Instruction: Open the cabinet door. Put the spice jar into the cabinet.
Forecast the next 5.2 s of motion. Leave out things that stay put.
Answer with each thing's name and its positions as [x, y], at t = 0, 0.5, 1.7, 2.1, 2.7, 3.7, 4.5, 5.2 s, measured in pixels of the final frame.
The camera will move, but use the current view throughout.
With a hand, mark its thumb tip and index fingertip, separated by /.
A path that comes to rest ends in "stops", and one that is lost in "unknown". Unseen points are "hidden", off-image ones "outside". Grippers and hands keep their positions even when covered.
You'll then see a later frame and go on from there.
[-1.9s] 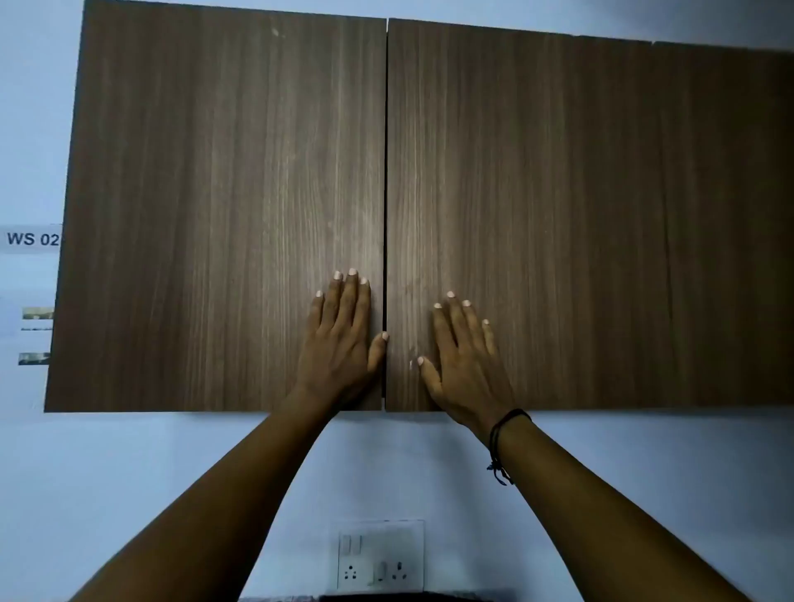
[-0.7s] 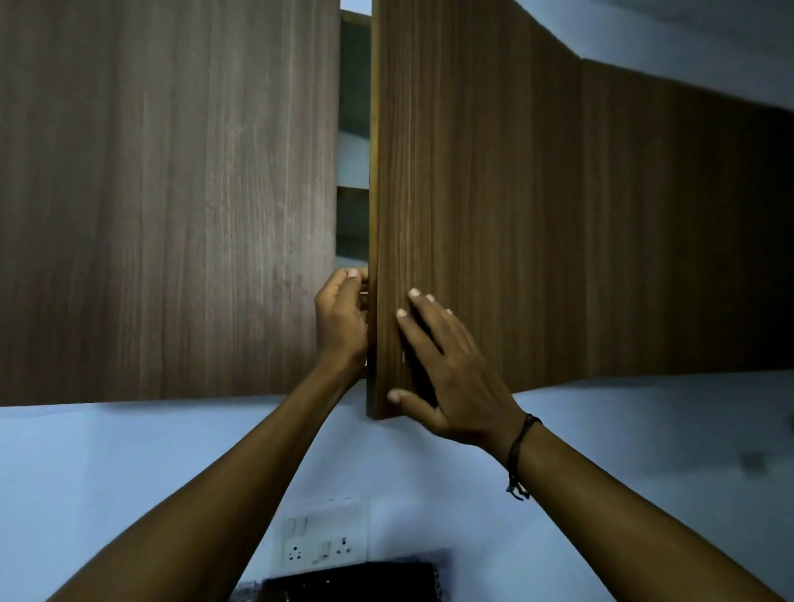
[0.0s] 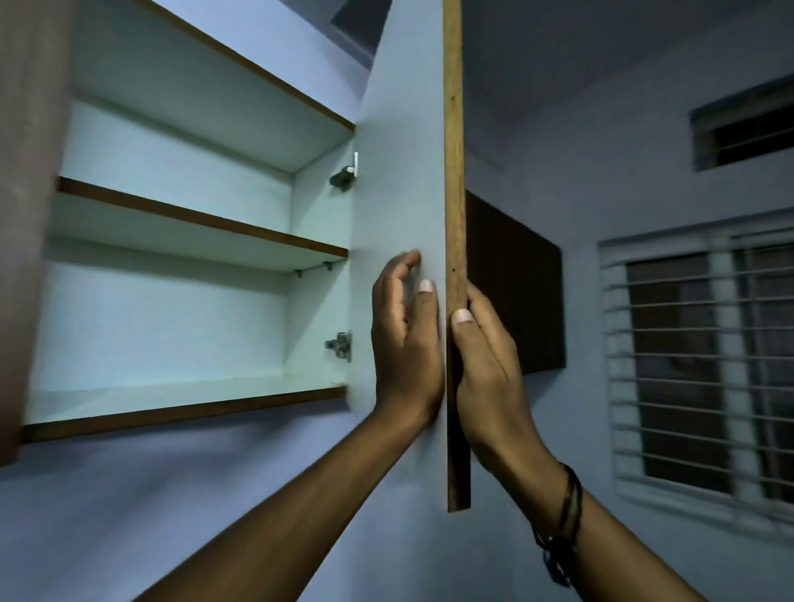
wood-veneer cabinet door: [409, 236] [462, 235] [473, 277] [473, 277] [473, 277] hidden hidden hidden
wood-veneer cabinet door: [27, 223] [27, 223] [27, 223] [27, 223] outside hidden hidden hidden
left hand: [421, 284]/[415, 254] [568, 331]/[536, 284] [293, 327]/[298, 294] [44, 339]/[38, 293] [16, 353]/[12, 285] unknown
right hand: [457, 307]/[441, 267] [597, 330]/[574, 344] [308, 334]/[304, 318] [67, 348]/[86, 312] [19, 338]/outside unknown

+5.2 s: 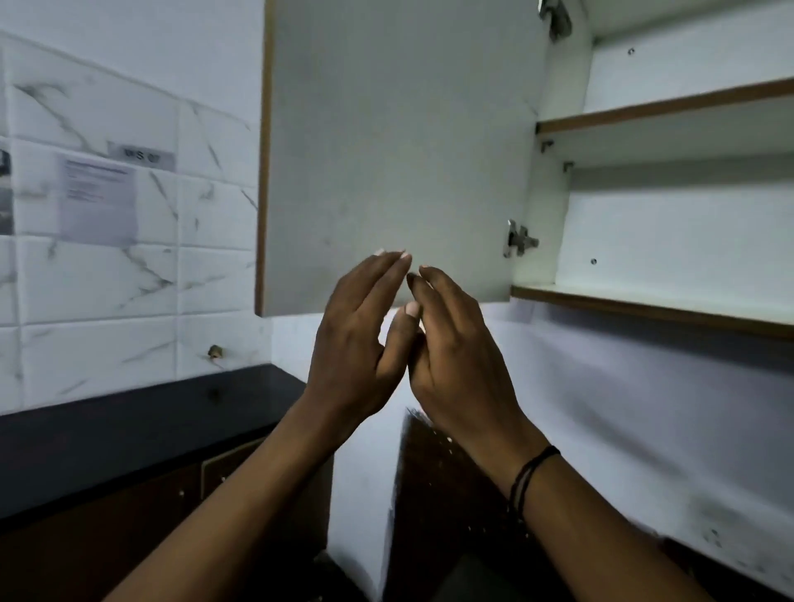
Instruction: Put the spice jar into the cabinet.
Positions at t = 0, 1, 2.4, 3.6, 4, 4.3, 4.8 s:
grey-lidded garam masala jar: hidden outside outside [597, 576] [610, 390] [619, 285] [587, 241]
left hand: [405, 300]/[403, 259] outside outside [566, 550]/[571, 537] [579, 384]/[578, 383] [574, 285]/[593, 282] [561, 247]/[570, 256]
right hand: [418, 323]/[414, 275] outside outside [640, 592]/[639, 588] [642, 427]/[650, 390] [638, 312]/[651, 289] [606, 258]/[609, 241]

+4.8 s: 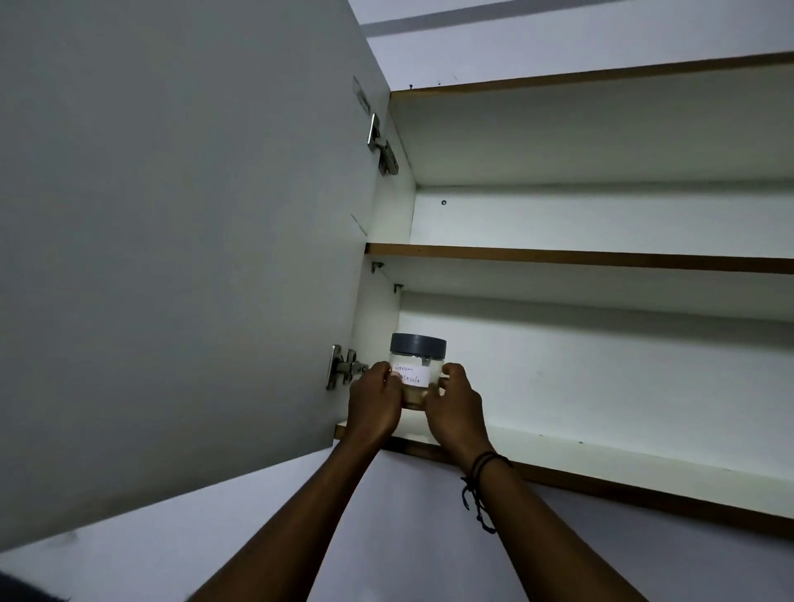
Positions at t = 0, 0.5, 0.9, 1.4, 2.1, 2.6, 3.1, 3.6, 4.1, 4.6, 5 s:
grey-lidded garam masala jar: [416, 371] [400, 389] stops
left hand: [390, 374]/[399, 384] [383, 392]/[387, 393] [386, 394]/[392, 394] [413, 548]/[434, 528] outside unknown
right hand: [434, 390]/[435, 370] [417, 403]/[415, 392] [423, 407]/[419, 396] [426, 550]/[416, 526] outside unknown

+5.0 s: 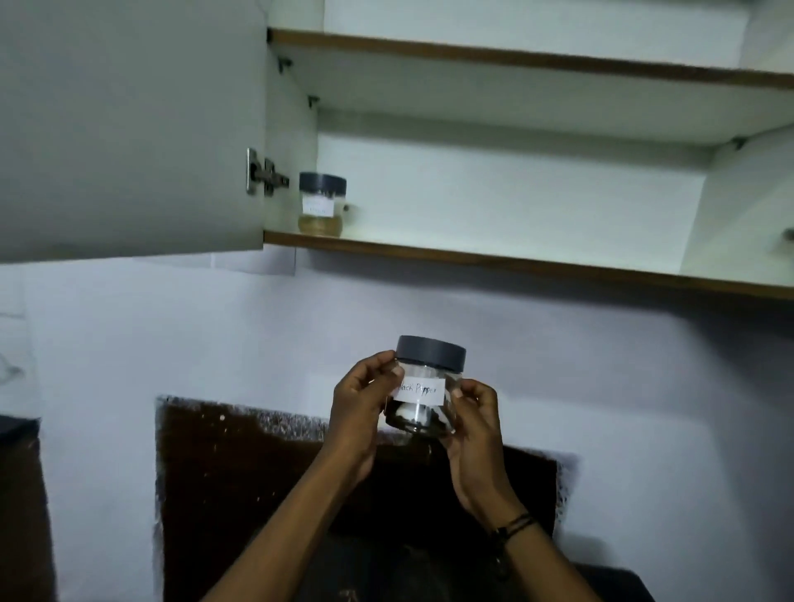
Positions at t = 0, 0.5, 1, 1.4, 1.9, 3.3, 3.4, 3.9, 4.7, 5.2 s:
grey-lidded black pepper jar: [424, 385] [427, 272] [404, 182] [377, 198] [376, 208] hidden hidden hidden hidden [372, 210]
steel-lidded red chilli powder jar: outside outside outside outside outside outside outside outside outside [419, 534]
left hand: [398, 373]/[399, 358] [400, 261]/[394, 256] [382, 183]/[385, 170] [360, 209]/[371, 203] [357, 215]/[357, 222] outside/[394, 597] outside outside outside [394, 509]/[405, 517]
right hand: [450, 394]/[452, 385] [446, 292]/[457, 272] [423, 199]/[426, 184] [394, 216]/[396, 209] [394, 226]/[399, 219] outside outside outside/[419, 578] outside [436, 532]/[437, 499]

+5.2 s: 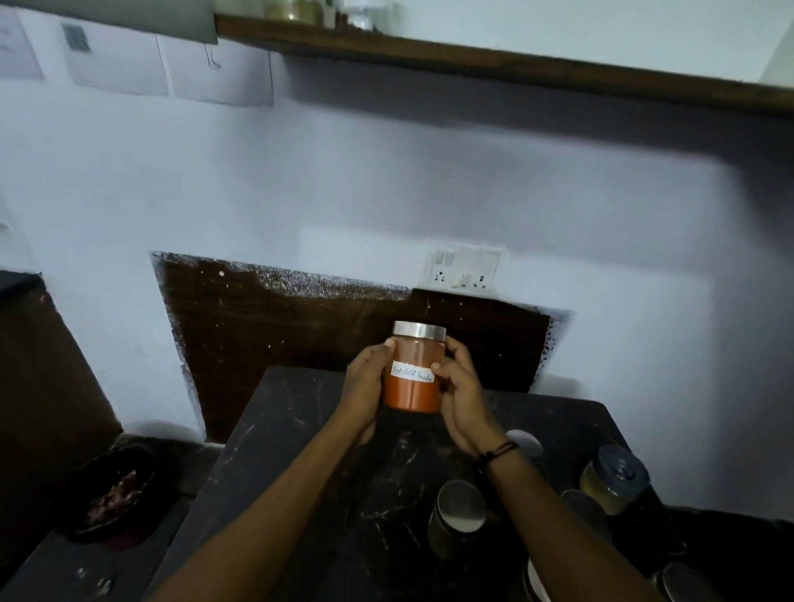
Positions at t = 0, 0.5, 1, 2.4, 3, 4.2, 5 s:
steel-lidded red chilli powder jar: [414, 367] [440, 185] [457, 84] outside stops
steel-lidded cinnamon jar: [455, 520] hidden hidden hidden hidden [466, 501] [465, 477]
left hand: [391, 347]/[402, 354] [404, 155]/[413, 158] [423, 80]/[418, 58] outside/[413, 5] [445, 192]/[462, 204] [435, 472]/[448, 490] [440, 448]/[444, 453]
right hand: [431, 365]/[433, 339] [460, 187]/[475, 166] [476, 101]/[492, 83] [441, 15]/[439, 11] [457, 208]/[448, 202] [467, 496]/[484, 463] [489, 459]/[473, 444]

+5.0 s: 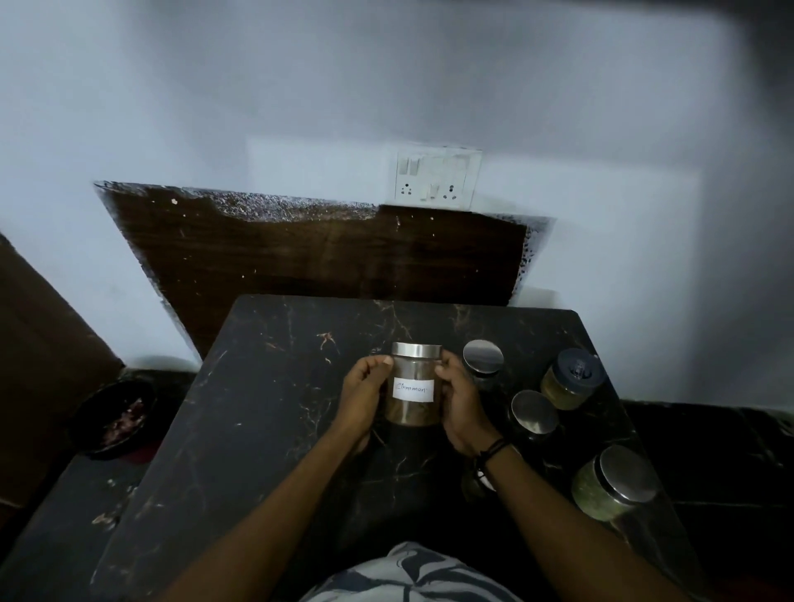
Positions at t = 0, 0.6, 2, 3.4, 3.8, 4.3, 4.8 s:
steel-lidded cinnamon jar: [413, 385] [427, 143] outside outside hidden hidden hidden
steel-lidded jar of dark spice: [484, 478] [484, 478] [484, 478] [484, 478] [484, 478] [490, 465] [501, 443]
left hand: [389, 361]/[395, 365] [384, 116]/[391, 119] outside [481, 64]/[497, 59] [487, 340]/[496, 338] [490, 424]/[498, 445] [474, 404]/[496, 422]
right hand: [436, 367]/[424, 355] [448, 151]/[460, 139] outside [488, 87]/[480, 61] [482, 356]/[479, 348] [468, 470]/[488, 432] [487, 455]/[520, 409]

